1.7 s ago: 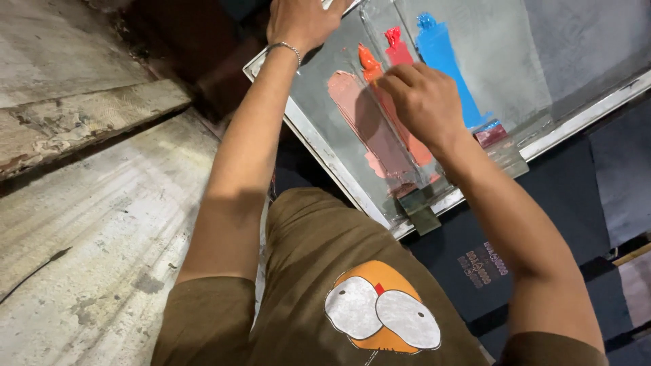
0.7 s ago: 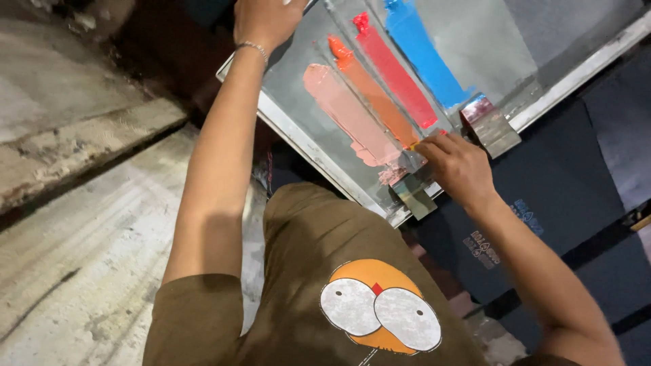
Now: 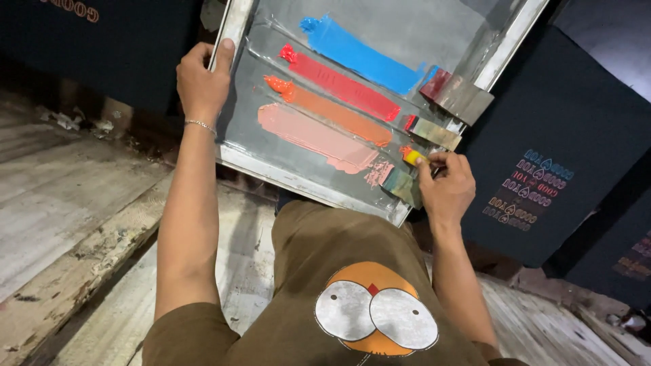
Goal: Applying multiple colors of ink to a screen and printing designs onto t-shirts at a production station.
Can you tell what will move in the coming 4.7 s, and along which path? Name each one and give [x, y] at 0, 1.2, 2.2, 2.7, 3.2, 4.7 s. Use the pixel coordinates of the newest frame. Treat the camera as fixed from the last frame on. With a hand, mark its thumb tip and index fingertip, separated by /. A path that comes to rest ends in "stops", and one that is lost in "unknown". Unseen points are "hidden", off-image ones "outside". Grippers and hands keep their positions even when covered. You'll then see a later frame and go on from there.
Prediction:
white-framed printing screen: [381, 46] [340, 26] [361, 39] [356, 37] [365, 45] [385, 30]
narrow beige squeegee with red tip: [433, 132] [290, 60] [394, 120] [315, 77] [387, 119] [431, 135]
right hand: [424, 161]/[432, 161] [283, 61]/[286, 64] [402, 113]/[383, 116] [310, 72]/[318, 79] [389, 113]/[378, 117] [452, 107]/[488, 82]

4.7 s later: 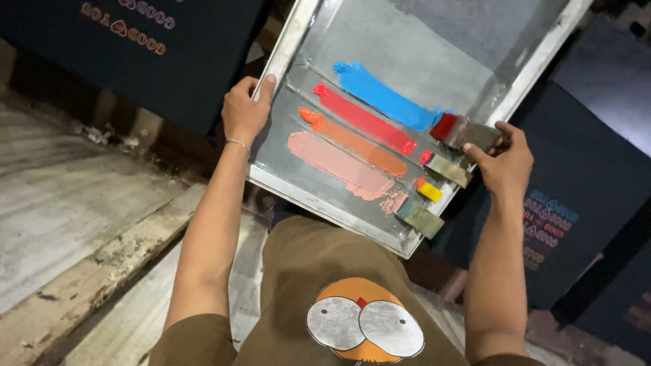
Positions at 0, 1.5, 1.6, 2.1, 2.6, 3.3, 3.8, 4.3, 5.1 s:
white-framed printing screen: [412, 76] [393, 74] [396, 76] [400, 76] [395, 73] [405, 78] [413, 76] [409, 78] [415, 76]
wide gray squeegee with dark red tip: [467, 134] [396, 101] [403, 104] [443, 119] [365, 80] [414, 113] [456, 120] [475, 133] [478, 133]
right hand: [469, 145]/[501, 125] [409, 90]/[393, 101] [418, 97]/[403, 107] [459, 123]/[437, 123] [377, 66]/[366, 80] [420, 107]/[417, 117] [465, 127]/[459, 121] [477, 140]/[507, 135] [509, 181]/[465, 166]

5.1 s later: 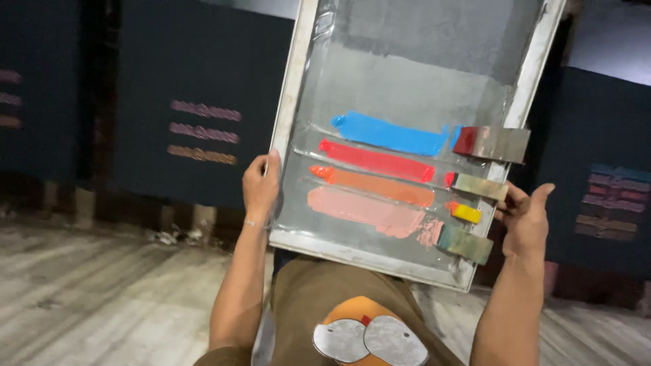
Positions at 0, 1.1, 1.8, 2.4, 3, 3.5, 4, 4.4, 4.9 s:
white-framed printing screen: [407, 114] [416, 111] [394, 116] [404, 120] [404, 120] [404, 120] [404, 120] [393, 116] [396, 115]
green squeegee: [465, 244] [465, 244] [465, 244] [465, 244] [465, 244] [465, 244] [465, 244] [465, 244] [435, 238]
left hand: [271, 153]/[277, 170] [273, 155]/[265, 186] [260, 157]/[261, 171] [221, 261]/[221, 261] [305, 334]/[306, 332] [302, 315]/[311, 316] [232, 239]/[231, 235] [263, 178]/[251, 165] [279, 162]/[273, 165]
right hand: [549, 190]/[495, 183] [564, 194]/[510, 187] [547, 195]/[506, 187] [546, 338]/[527, 339] [491, 245]/[481, 232] [402, 273]/[396, 265] [457, 286]/[446, 284] [474, 255]/[498, 260] [427, 238]/[441, 228]

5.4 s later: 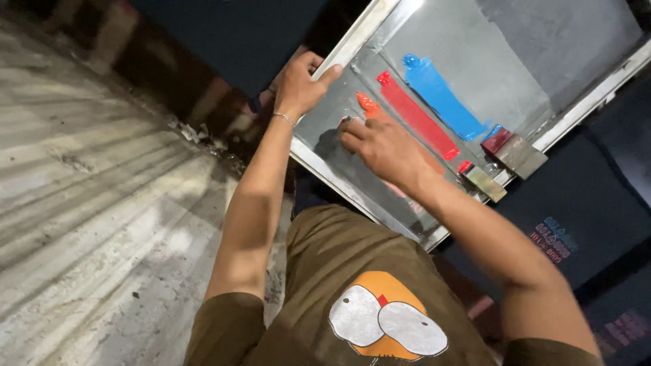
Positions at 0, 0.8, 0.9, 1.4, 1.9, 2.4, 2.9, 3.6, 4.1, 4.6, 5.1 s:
narrow beige squeegee with red tip: [483, 182] [483, 182] [483, 182] [483, 182] [483, 182] [483, 182] [483, 180] [396, 81] [424, 119] [465, 157] [415, 108]
green squeegee: [351, 128] [418, 189] [400, 173] [389, 157] [430, 201] [443, 216] stops
right hand: [352, 137]/[354, 144] [431, 194]/[412, 185] [408, 176]/[397, 176] [398, 162]/[386, 163] [436, 208]/[424, 196] [449, 220]/[467, 220] [491, 190]/[507, 180] [398, 79]/[395, 78] [441, 118]/[419, 118] [478, 158]/[458, 154] [428, 111]/[413, 111]

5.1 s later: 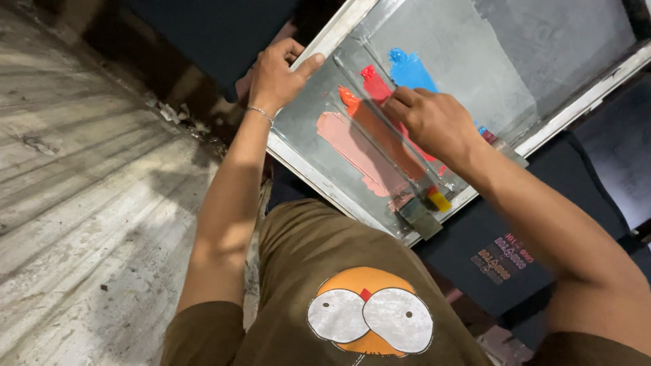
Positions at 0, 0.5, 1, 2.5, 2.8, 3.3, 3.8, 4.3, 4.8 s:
small yellow squeegee: [439, 200] [439, 200] [439, 200] [364, 109] [366, 118] [397, 149] [425, 176] [370, 119] [387, 135]
narrow beige squeegee with red tip: [399, 106] [448, 157] [466, 183] hidden hidden hidden hidden hidden hidden
right hand: [411, 111]/[395, 110] [465, 170]/[442, 162] [470, 189]/[485, 183] [368, 110]/[359, 107] [369, 120]/[364, 118] [401, 156]/[398, 154] [438, 184]/[428, 182] [370, 119]/[370, 119] [400, 135]/[398, 142]

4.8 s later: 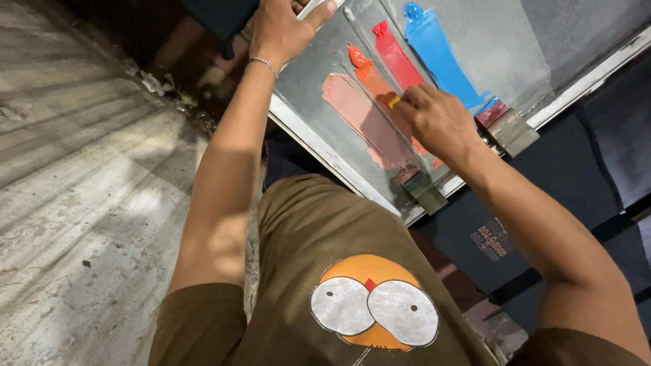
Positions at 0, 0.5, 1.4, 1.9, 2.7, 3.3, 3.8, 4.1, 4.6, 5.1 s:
white-framed printing screen: [468, 43] [473, 45] [470, 44] [472, 48] [475, 49] [477, 50] [467, 50] [466, 49] [483, 48] [480, 35]
small yellow squeegee: [397, 105] [436, 148] [399, 112] [426, 148] [417, 124] [454, 168] [452, 169] stops
wide gray squeegee with dark red tip: [508, 128] [508, 128] [508, 128] [508, 128] [508, 128] [508, 128] [508, 128] [508, 128] [508, 83] [436, 30]
left hand: [332, 7]/[296, 17] [334, 6]/[300, 14] [332, 8]/[301, 17] [331, 5]/[302, 16] [332, 7]/[304, 21] [333, 8]/[314, 22] [325, 5]/[310, 11] [325, 7]/[311, 12] [329, 8]/[310, 14] [333, 9]/[308, 20]
right hand: [411, 103]/[409, 111] [454, 149]/[439, 153] [403, 113]/[413, 123] [448, 140]/[414, 138] [428, 122]/[431, 137] [458, 172]/[460, 161] [458, 179]/[470, 183] [517, 155]/[535, 166] [512, 82]/[529, 77] [450, 17]/[431, 21]

